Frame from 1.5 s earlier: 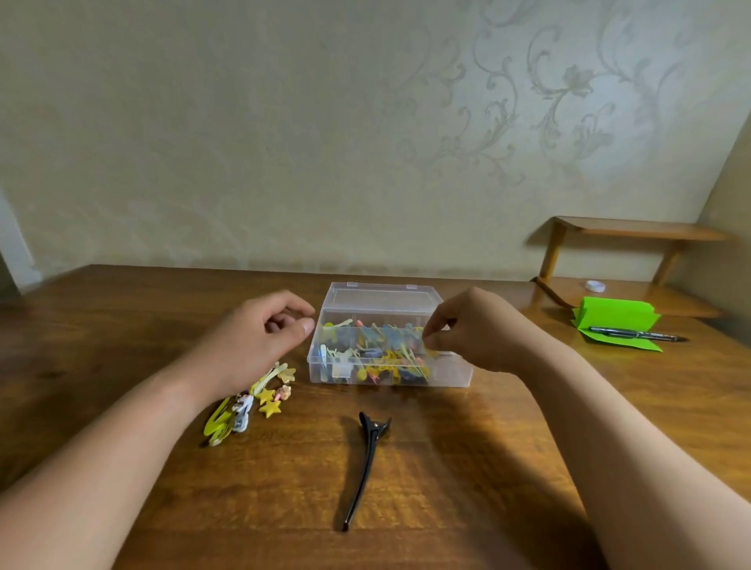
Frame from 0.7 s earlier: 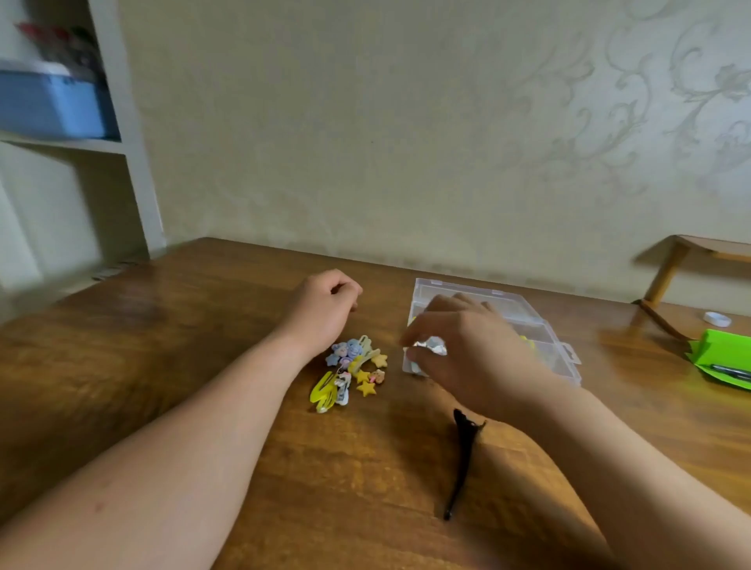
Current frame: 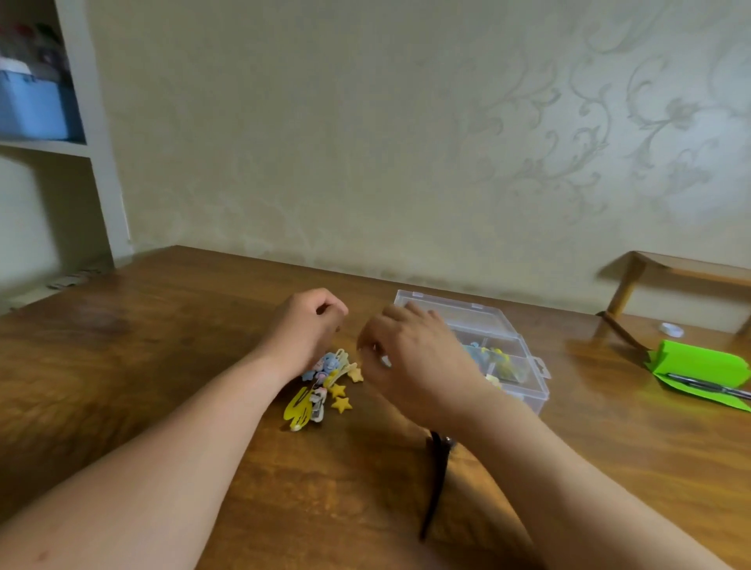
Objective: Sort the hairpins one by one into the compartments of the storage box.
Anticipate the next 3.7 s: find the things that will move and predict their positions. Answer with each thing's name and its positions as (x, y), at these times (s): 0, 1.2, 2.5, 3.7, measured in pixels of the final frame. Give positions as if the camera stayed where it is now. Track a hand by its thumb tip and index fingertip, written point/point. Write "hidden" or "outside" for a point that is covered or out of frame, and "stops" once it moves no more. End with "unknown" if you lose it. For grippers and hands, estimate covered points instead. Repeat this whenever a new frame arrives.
left hand: (340, 304)/(350, 315) (374, 313)/(389, 318) (335, 309)/(347, 320) (334, 311)/(352, 323)
right hand: (367, 341)/(370, 352) (494, 337)/(498, 343) (344, 370)/(352, 359) (513, 357)/(505, 363)

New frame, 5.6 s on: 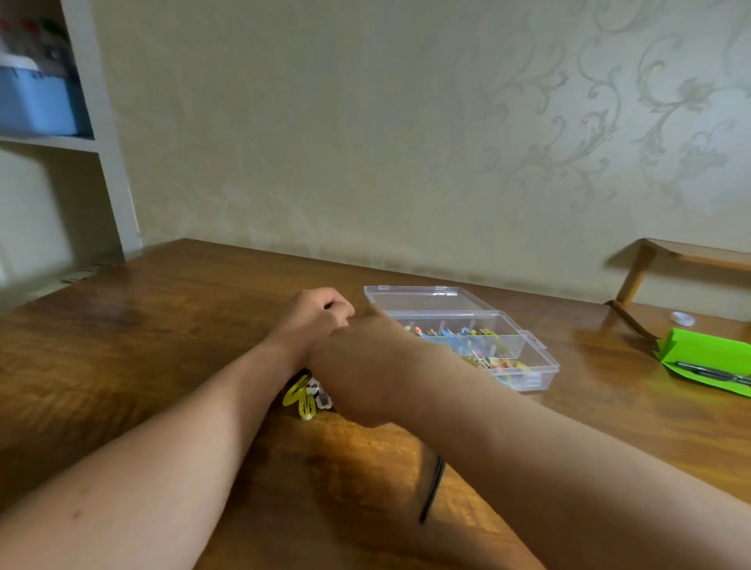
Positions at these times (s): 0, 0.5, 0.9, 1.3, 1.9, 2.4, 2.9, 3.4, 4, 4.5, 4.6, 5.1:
yellow star hair clip: hidden hidden hidden hidden (296, 539) (437, 411) (507, 347) hidden hidden hidden hidden hidden

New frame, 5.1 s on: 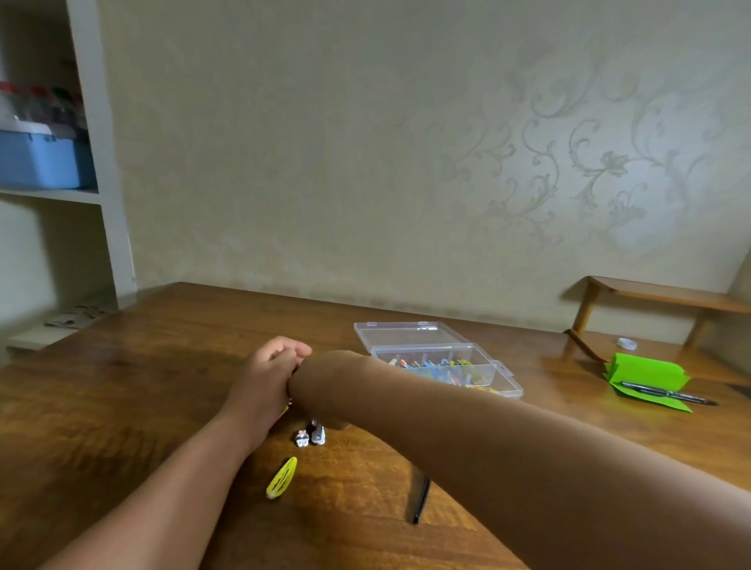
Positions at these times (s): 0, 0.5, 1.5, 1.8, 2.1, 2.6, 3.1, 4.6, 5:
yellow star hair clip: hidden (344, 417) (472, 373) hidden hidden hidden hidden hidden hidden
white rabbit hair clip: (318, 434) (318, 434) (318, 434) (318, 434) (318, 434) (308, 429) (486, 354) hidden hidden
pale yellow decorated hair clip: (341, 399) (341, 399) (341, 399) (341, 399) (341, 399) (341, 399) (341, 399) (330, 403) (381, 336)
left hand: (289, 361)/(311, 359) (288, 366)/(307, 359) (299, 363)/(321, 362) (300, 363)/(322, 362) (288, 358)/(313, 360) (293, 354)/(313, 358) (291, 362)/(316, 361) (284, 345)/(306, 349) (284, 352)/(308, 351)
right hand: (319, 406)/(303, 391) (313, 408)/(306, 401) (482, 367)/(473, 375) (462, 356)/(449, 362) (353, 378)/(334, 377) (319, 421)/(313, 413) (490, 361)/(497, 373) (348, 392)/(340, 395) (396, 339)/(391, 339)

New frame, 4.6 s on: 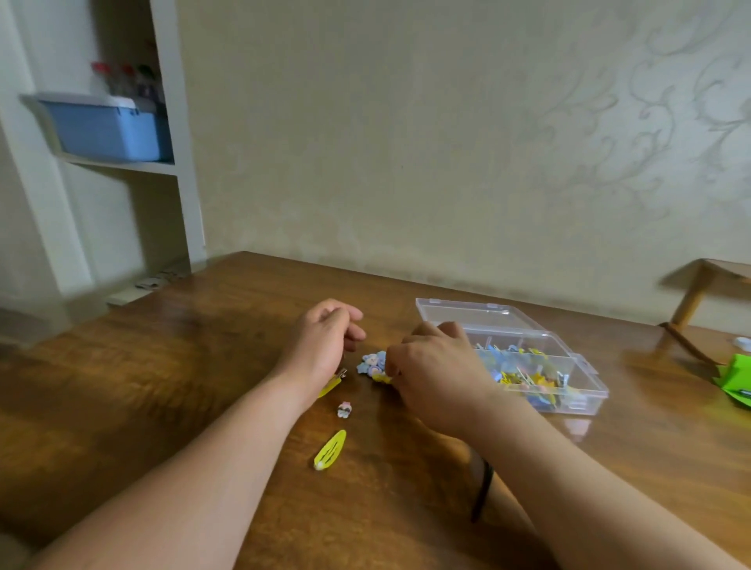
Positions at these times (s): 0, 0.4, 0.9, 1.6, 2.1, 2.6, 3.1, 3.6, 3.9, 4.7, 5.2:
pale yellow decorated hair clip: (383, 378) (439, 313) (577, 336) hidden hidden hidden hidden hidden hidden hidden hidden
yellow snap hair clip: (331, 449) (331, 449) (331, 449) (331, 449) (331, 449) (331, 449) (343, 430) (494, 343) (527, 352) hidden hidden
left hand: (338, 315)/(360, 321) (338, 322)/(362, 323) (339, 326)/(363, 329) (342, 328)/(366, 329) (342, 322)/(364, 326) (341, 316)/(358, 320) (344, 322)/(365, 322) (441, 375)/(449, 368) (417, 372)/(427, 374) (408, 370)/(417, 369) (377, 306)/(390, 311)
right hand: (403, 369)/(393, 371) (459, 316)/(452, 316) (593, 343)/(577, 321) (573, 369)/(566, 363) (523, 347)/(517, 347) (364, 406)/(346, 402) (359, 410)/(362, 415) (515, 347)/(520, 359) (546, 354)/(552, 366) (541, 371)/(565, 383) (479, 343)/(485, 355)

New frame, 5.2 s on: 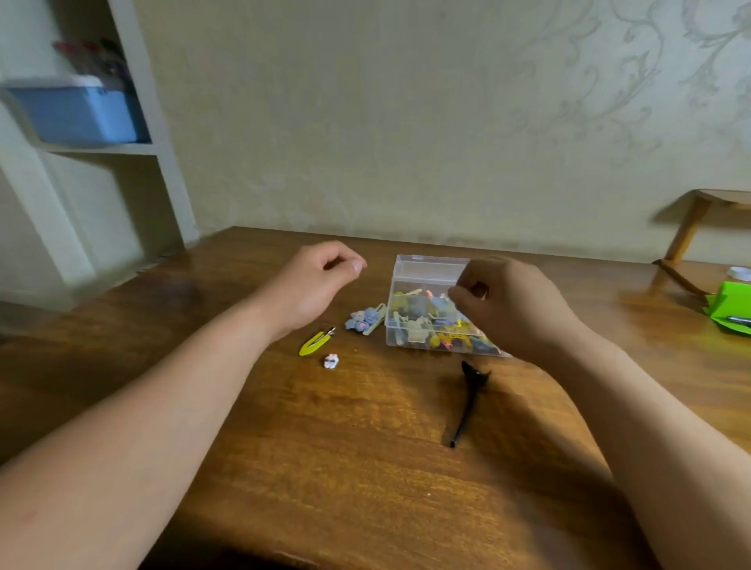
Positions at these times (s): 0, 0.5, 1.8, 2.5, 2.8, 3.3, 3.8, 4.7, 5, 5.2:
yellow snap hair clip: (316, 343) (316, 343) (316, 343) (316, 343) (309, 342) (427, 245) (423, 277) (402, 295) hidden hidden
left hand: (356, 262)/(369, 266) (318, 270)/(332, 283) (328, 283)/(343, 291) (329, 278)/(339, 286) (323, 272)/(335, 278) (312, 274)/(329, 278) (317, 277)/(336, 283) stops
right hand: (457, 289)/(464, 301) (317, 354)/(327, 346) (453, 309)/(442, 314) (349, 312)/(334, 317) (327, 329)/(322, 332) (433, 253)/(436, 259) (429, 273)/(430, 269) (417, 277)/(416, 283) (387, 272)/(381, 279) (357, 302)/(348, 299)

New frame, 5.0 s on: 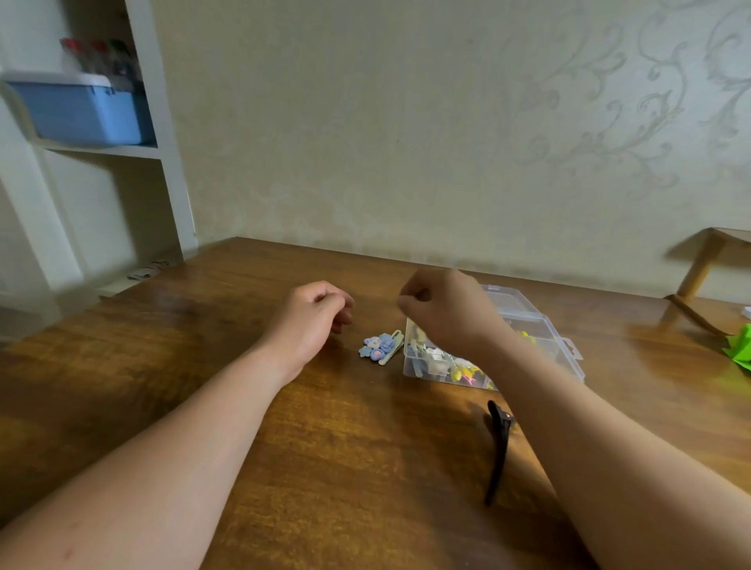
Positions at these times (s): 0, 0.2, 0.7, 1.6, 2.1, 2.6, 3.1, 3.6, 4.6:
blue flower hair clip: (386, 341) hidden hidden (365, 348) (457, 348) hidden hidden hidden hidden
cream alligator hair clip: (392, 348) (392, 348) (392, 348) (392, 348) (392, 348) (392, 348) (354, 363) (446, 321) hidden
blue and pink candy hair clip: (373, 349) (373, 349) (373, 349) (373, 349) (373, 349) (373, 349) (373, 349) (373, 349) (346, 348)
right hand: (407, 299)/(401, 305) (375, 329)/(364, 325) (372, 337)/(361, 331) (371, 347)/(354, 334) (457, 349)/(480, 359) (426, 317)/(460, 345) (373, 349)/(355, 349) (449, 319)/(449, 328) (352, 339)/(348, 339)

